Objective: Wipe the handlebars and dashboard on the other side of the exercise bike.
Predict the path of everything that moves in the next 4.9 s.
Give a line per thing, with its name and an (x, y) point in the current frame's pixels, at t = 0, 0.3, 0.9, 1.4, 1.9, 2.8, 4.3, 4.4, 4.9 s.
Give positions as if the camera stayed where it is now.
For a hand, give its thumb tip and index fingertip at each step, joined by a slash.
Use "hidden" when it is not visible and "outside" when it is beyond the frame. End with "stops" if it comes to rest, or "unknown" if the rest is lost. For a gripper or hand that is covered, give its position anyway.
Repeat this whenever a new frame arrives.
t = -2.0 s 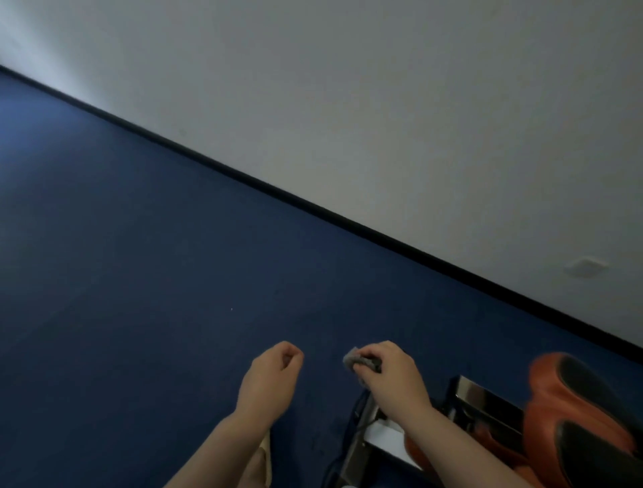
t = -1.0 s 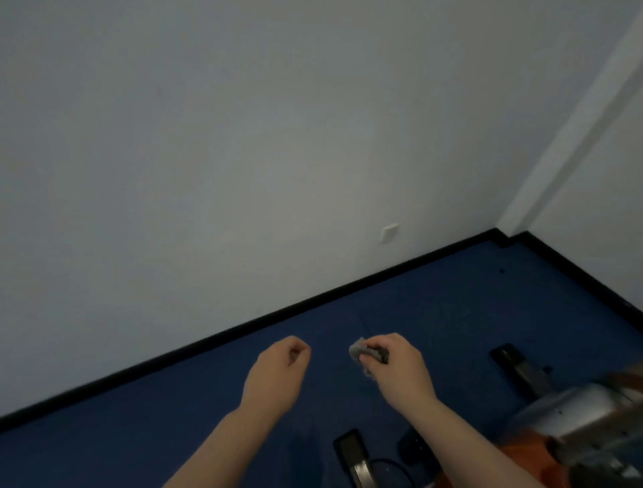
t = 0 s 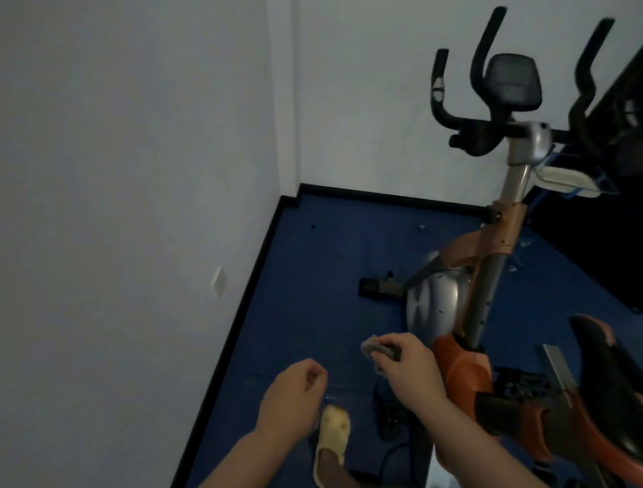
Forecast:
gray cleaning cloth: (378, 350) (402, 279) (458, 180) (474, 128) (480, 118) (501, 117) (529, 93) (528, 100) (505, 118)
left hand: (326, 373)/(329, 381) (355, 279)/(357, 286) (410, 173)/(414, 176) (452, 118)/(461, 115) (457, 116)/(467, 120) (470, 120)/(480, 120) (484, 99)/(490, 99) (486, 104)/(490, 103) (479, 112)/(486, 111)
right hand: (372, 351)/(372, 343) (395, 282)/(397, 275) (456, 181)/(461, 169) (466, 137)/(465, 126) (475, 126)/(473, 114) (500, 118)/(505, 104) (522, 97)/(525, 83) (521, 104)/(523, 89) (497, 125)/(497, 116)

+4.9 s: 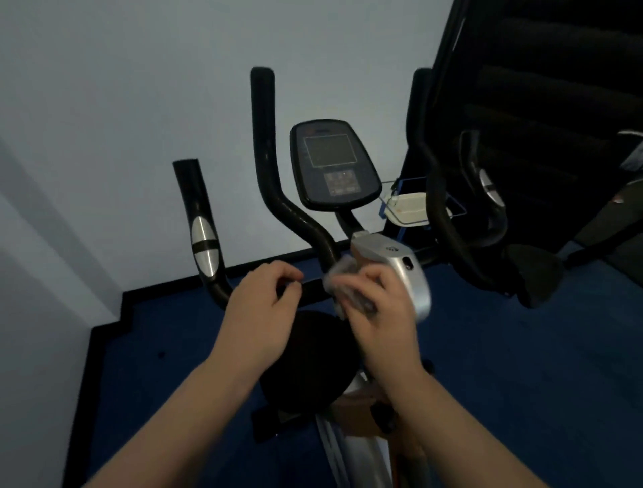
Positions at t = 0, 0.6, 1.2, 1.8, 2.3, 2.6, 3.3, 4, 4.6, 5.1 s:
gray cleaning cloth: (347, 282) (344, 280) (298, 209) (283, 194) (283, 155) (268, 81) (274, 121) (239, 138) (256, 183) (309, 240)
left hand: (297, 281)/(309, 274) (295, 282)/(308, 273) (198, 179)/(210, 162) (203, 159)/(216, 163) (203, 158)/(216, 166) (201, 159)/(215, 166) (203, 159)/(215, 168) (200, 159)/(213, 168) (202, 157)/(215, 165) (268, 217)/(270, 189)
right hand: (339, 298)/(333, 282) (335, 287)/(330, 272) (296, 216)/(285, 207) (284, 202)/(272, 193) (279, 156)/(273, 146) (264, 89)/(259, 65) (265, 112)/(263, 108) (239, 142)/(236, 150) (254, 194)/(245, 193) (319, 255)/(301, 250)

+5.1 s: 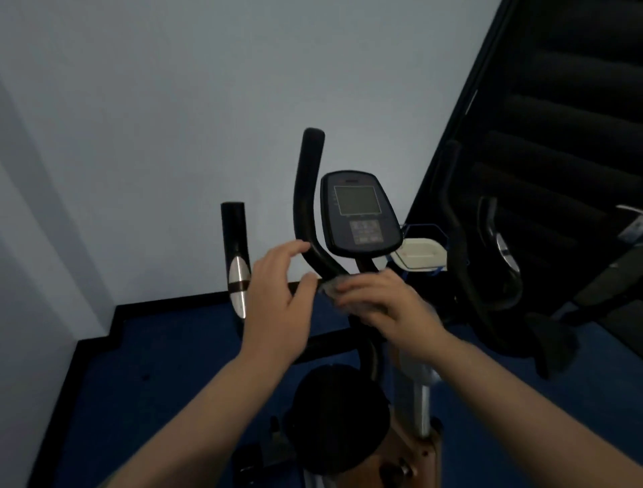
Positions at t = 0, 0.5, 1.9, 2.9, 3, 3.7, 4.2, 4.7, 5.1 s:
gray cleaning cloth: (342, 292) (382, 362) (385, 353) (340, 312) (325, 321) (306, 336) (279, 346) (242, 312) (235, 289)
left hand: (310, 268)/(314, 242) (345, 322)/(344, 304) (338, 320)/(341, 321) (311, 314)/(329, 311) (291, 321)/(310, 314) (253, 310)/(266, 298) (222, 285)/(238, 277) (207, 240)/(222, 212) (208, 231)/(226, 199)
right hand: (349, 307)/(334, 301) (382, 384)/(367, 363) (378, 369)/(369, 349) (348, 315)/(333, 311) (332, 320)/(312, 311) (303, 358)/(290, 321) (274, 349)/(279, 323) (249, 297)/(260, 286) (243, 275)/(252, 269)

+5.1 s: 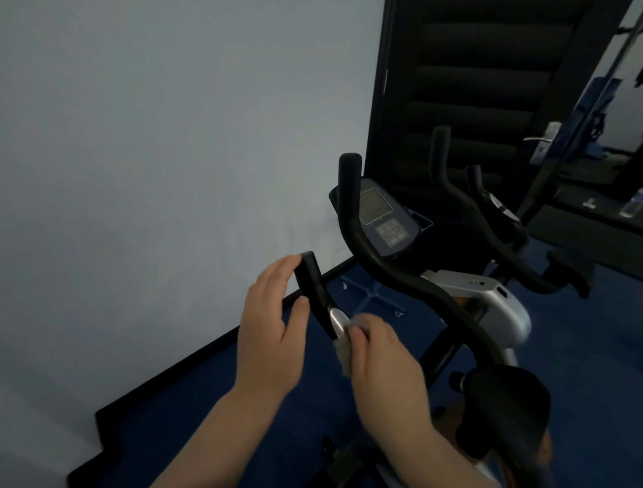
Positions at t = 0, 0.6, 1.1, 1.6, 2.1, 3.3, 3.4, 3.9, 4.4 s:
gray cleaning cloth: (348, 342) (312, 262) (296, 250) (340, 326) (403, 343) (352, 345) (359, 349) (308, 261) (385, 374)
left hand: (299, 296)/(300, 255) (291, 287)/(299, 257) (258, 280)/(274, 264) (315, 285)/(331, 272) (360, 322)/(360, 334) (307, 288)/(325, 270) (297, 280)/(311, 252) (296, 282)/(301, 242) (359, 338)/(377, 322)
right hand: (355, 325)/(347, 314) (304, 274)/(305, 255) (302, 285)/(288, 258) (341, 320)/(345, 303) (411, 344)/(409, 324) (344, 351)/(364, 319) (348, 357)/(368, 329) (297, 276)/(322, 235) (393, 376)/(396, 346)

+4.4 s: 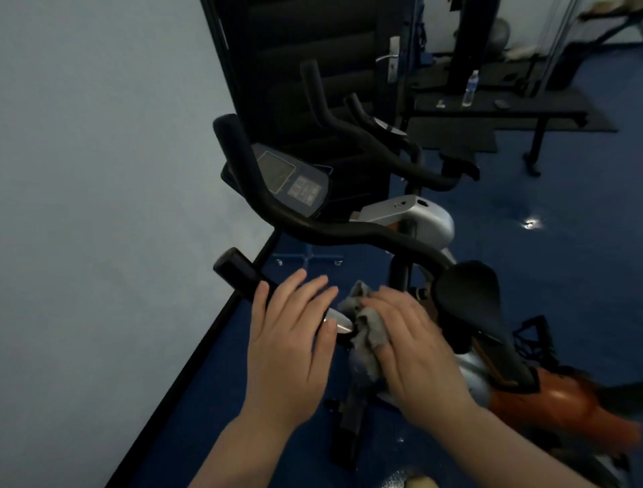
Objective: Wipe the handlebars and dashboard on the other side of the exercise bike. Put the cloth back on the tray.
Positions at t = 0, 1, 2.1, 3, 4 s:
gray cleaning cloth: (366, 330) (370, 299) (215, 274) (400, 348) outside
left hand: (327, 312)/(335, 286) (322, 317)/(333, 297) (225, 321)/(222, 268) (370, 425)/(370, 378) outside
right hand: (374, 328)/(363, 298) (377, 305)/(375, 278) (236, 285)/(199, 258) (408, 405)/(401, 346) outside

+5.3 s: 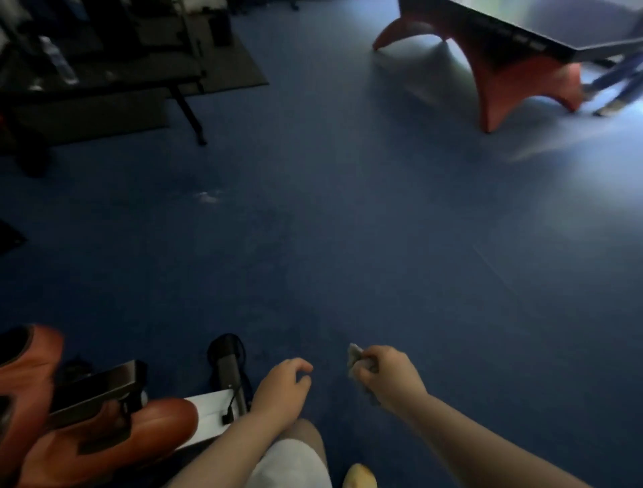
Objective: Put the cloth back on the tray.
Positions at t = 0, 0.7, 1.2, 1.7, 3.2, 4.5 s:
gray cleaning cloth: (360, 364) (255, 223) (196, 168) (111, 160) outside outside
left hand: (306, 373)/(312, 365) (216, 244)/(221, 242) (172, 202)/(175, 200) (106, 205)/(106, 198) outside outside
right hand: (364, 365)/(358, 373) (255, 221)/(255, 228) (194, 166)/(193, 170) (106, 159)/(109, 164) outside outside

